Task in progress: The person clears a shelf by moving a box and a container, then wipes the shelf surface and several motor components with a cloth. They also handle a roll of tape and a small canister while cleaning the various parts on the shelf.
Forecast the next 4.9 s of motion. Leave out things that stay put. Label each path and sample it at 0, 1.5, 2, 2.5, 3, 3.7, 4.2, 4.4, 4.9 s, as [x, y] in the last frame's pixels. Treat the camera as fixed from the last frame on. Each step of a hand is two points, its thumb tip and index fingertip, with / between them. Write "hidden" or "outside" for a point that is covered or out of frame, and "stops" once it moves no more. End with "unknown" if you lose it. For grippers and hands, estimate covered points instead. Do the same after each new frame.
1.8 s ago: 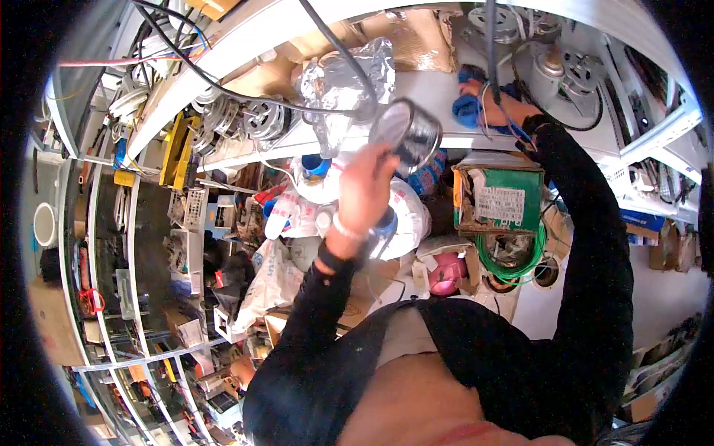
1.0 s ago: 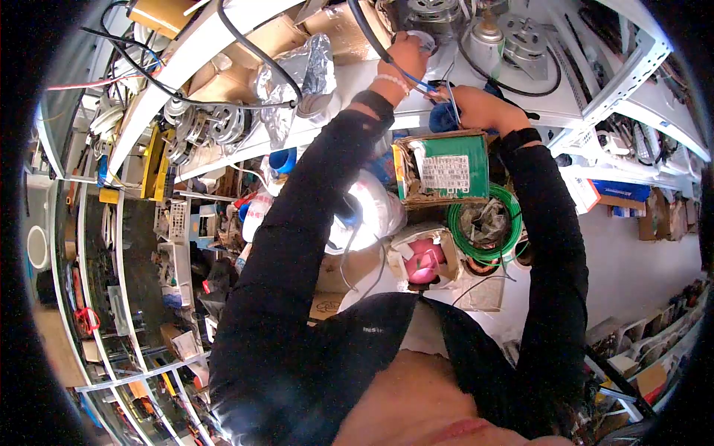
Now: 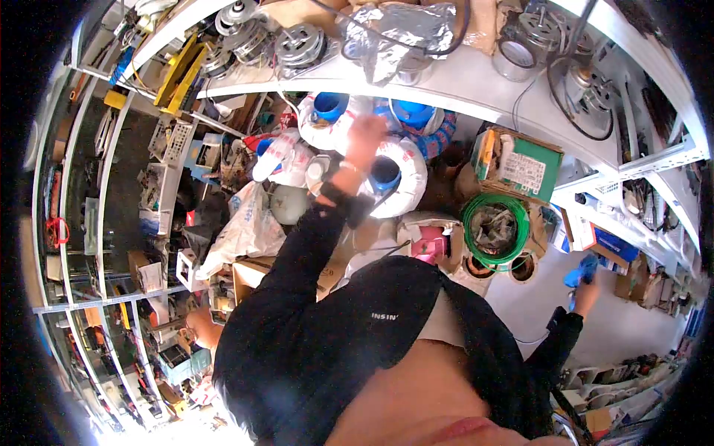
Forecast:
blue cloth: [580, 273] [430, 199] [464, 55] [419, 53] [431, 61] [420, 140] [408, 165] [384, 176] [400, 163]
silver foil tape roll: [411, 69] [411, 69] [385, 20] [368, 16] [382, 21] [474, 49] [463, 49] stops
crumpled aluminium foil: [396, 36] [396, 36] [325, 27] [309, 24] [323, 21] [343, 48] stops
left hand: [382, 118]/[384, 121] [381, 83]/[379, 76] [375, 38]/[373, 39] [358, 32]/[358, 32] [375, 40]/[373, 37] [464, 68]/[463, 49] [389, 171]/[395, 140] [380, 172]/[379, 158] [313, 93]/[281, 75]
right hand: [583, 277]/[590, 268] [446, 208]/[452, 187] [448, 72]/[478, 67] [403, 74]/[415, 64] [418, 81]/[434, 71] [417, 162]/[431, 148] [428, 165]/[431, 145] [384, 175]/[399, 147] [392, 166]/[421, 158]

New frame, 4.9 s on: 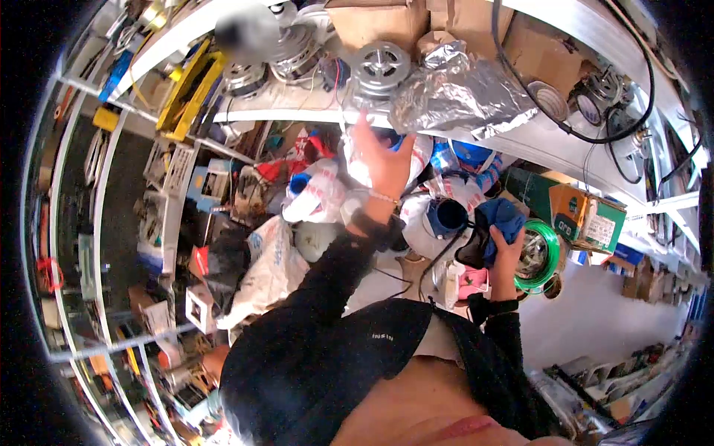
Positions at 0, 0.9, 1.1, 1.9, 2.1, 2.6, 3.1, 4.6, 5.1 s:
blue cloth: [496, 221] [506, 236] [518, 241] [525, 269] [535, 220] [494, 82] [469, 81] [498, 95] [503, 144]
tape roll with printed core: [453, 101] [453, 101] [453, 101] [453, 101] [453, 101] [443, 100] [385, 159] [452, 92] [514, 74]
crumpled aluminium foil: [460, 98] [461, 39] [469, 40] [554, 73] stops
left hand: [419, 141]/[378, 111] [452, 37]/[448, 31] [464, 33]/[459, 18] [540, 44]/[534, 50] [469, 53]/[462, 49] [455, 124]/[443, 110] [398, 184]/[383, 175] [455, 116]/[438, 102] [520, 97]/[506, 77]
right hand: [494, 227]/[512, 214] [509, 239]/[523, 232] [521, 246]/[534, 238] [525, 273]/[539, 262] [520, 230]/[552, 212] [465, 95]/[486, 74] [467, 108]/[468, 83] [472, 119]/[492, 100] [471, 175]/[479, 153]

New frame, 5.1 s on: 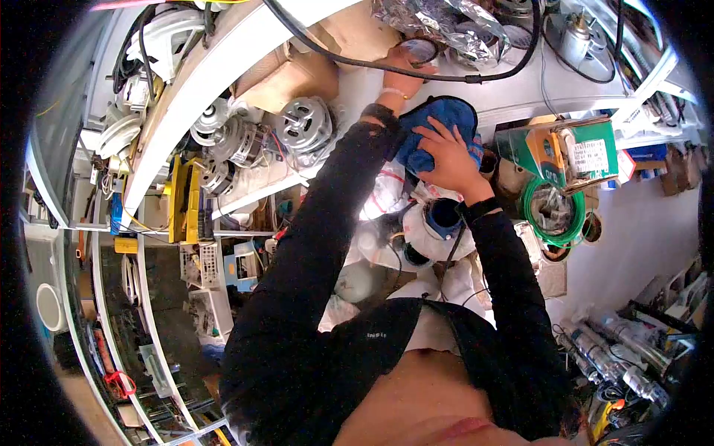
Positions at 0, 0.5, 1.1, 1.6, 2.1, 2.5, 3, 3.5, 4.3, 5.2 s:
blue cloth: [441, 128] [420, 145] [397, 118] [409, 117] [409, 120] [409, 118] [410, 120] [410, 119] [409, 120] [399, 110]
crumpled aluminium foil: [446, 25] [446, 25] [446, 25] [454, 16] [470, 13] [434, 19] [468, 39] [481, 31] [466, 40] [465, 41]
left hand: [437, 71]/[414, 61] [407, 113]/[407, 96] [412, 153]/[387, 110] [423, 151]/[394, 111] [421, 151]/[395, 111] [423, 152]/[396, 112] [421, 151]/[395, 111] [421, 152]/[395, 113] [420, 151]/[395, 111] [405, 144]/[396, 123]
right hand: [425, 175]/[422, 150] [426, 156]/[424, 129] [408, 142]/[398, 112] [482, 16]/[489, 10] [483, 36]/[483, 12] [450, 39]/outside [473, 23]/[472, 18] [473, 31]/[479, 38] [472, 35]/[473, 34] [403, 140]/[405, 113]

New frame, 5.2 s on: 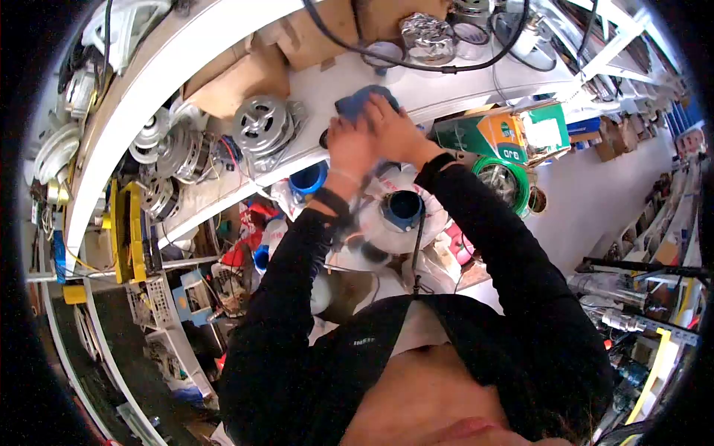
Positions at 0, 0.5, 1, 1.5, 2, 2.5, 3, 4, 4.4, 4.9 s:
blue cloth: [363, 104] [457, 90] [444, 87] [330, 115] [326, 112] [328, 117] [298, 90] [289, 161] [287, 153] [381, 124]
silver electric motor: [263, 125] [263, 125] [263, 125] [263, 125] [267, 124] [262, 135] [255, 150] [239, 162] [242, 160] [279, 130]
left hand: [368, 139]/[358, 118] [454, 125]/[451, 100] [446, 112]/[441, 93] [352, 150]/[329, 125] [253, 131]/[232, 125] [236, 127]/[233, 126] [225, 143]/[228, 142] [198, 167]/[199, 165] [202, 162]/[204, 159] [261, 105]/[260, 103]
right hand: [369, 134]/[369, 106] [452, 101]/[465, 92] [446, 92]/[457, 85] [345, 113]/[342, 94] [328, 126]/[330, 99] [333, 127]/[341, 99] [307, 98]/[309, 75] [297, 153]/[279, 133] [306, 156]/[294, 131] [403, 122]/[403, 98]

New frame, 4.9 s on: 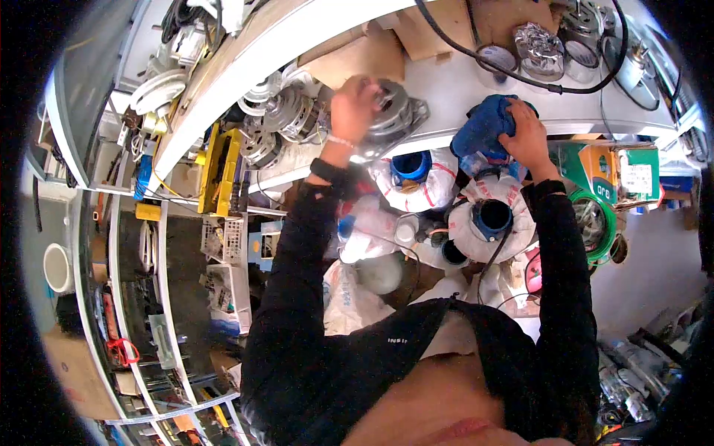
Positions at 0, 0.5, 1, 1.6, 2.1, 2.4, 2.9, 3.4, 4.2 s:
blue cloth: [486, 128] [490, 122] [486, 125] [453, 136] [439, 149] [384, 124] [376, 117] [374, 135] [382, 133]
silver electric motor: [388, 113] [449, 62] [440, 65] stops
left hand: [373, 86]/[373, 84] [433, 29]/[434, 30] [414, 45]/[419, 37] [452, 162]/[428, 133] [416, 169]/[405, 135] [351, 144]/[342, 116] [381, 175]/[366, 148] [275, 221]/[275, 216] [187, 343]/[191, 345]
right hand: [507, 132]/[511, 107] [507, 135]/[512, 111] [505, 134]/[509, 109] [470, 149]/[467, 124] [458, 139]/[448, 115] [389, 110]/[381, 80] [384, 131]/[368, 110] [389, 149]/[371, 127] [385, 137]/[379, 114]

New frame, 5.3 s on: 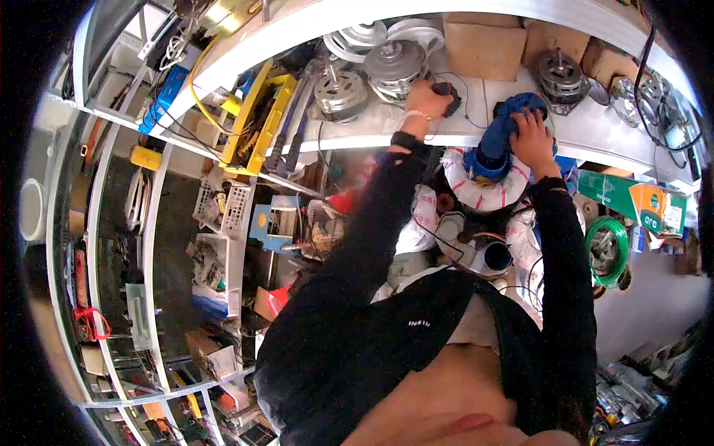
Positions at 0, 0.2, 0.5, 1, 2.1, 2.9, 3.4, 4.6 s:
blue cloth: [508, 125] [497, 111] [445, 121] [487, 98] [503, 203] [473, 194] [462, 199] [445, 140]
small black component with wires: [445, 98] [427, 92] [425, 86] [425, 83] [519, 93] [524, 85] stops
left hand: [451, 99]/[430, 88] [429, 90]/[415, 91] [412, 73]/[409, 78] [412, 70]/[410, 70] [514, 87]/[499, 81] [373, 66]/[378, 70] [384, 67]/[385, 68] [361, 117]/[350, 114]
right hand: [514, 133]/[516, 112] [493, 116]/[498, 87] [444, 126]/[431, 104] [488, 118]/[487, 98] [515, 211]/[508, 200] [490, 200]/[485, 187] [482, 206]/[476, 193] [468, 144]/[464, 127]

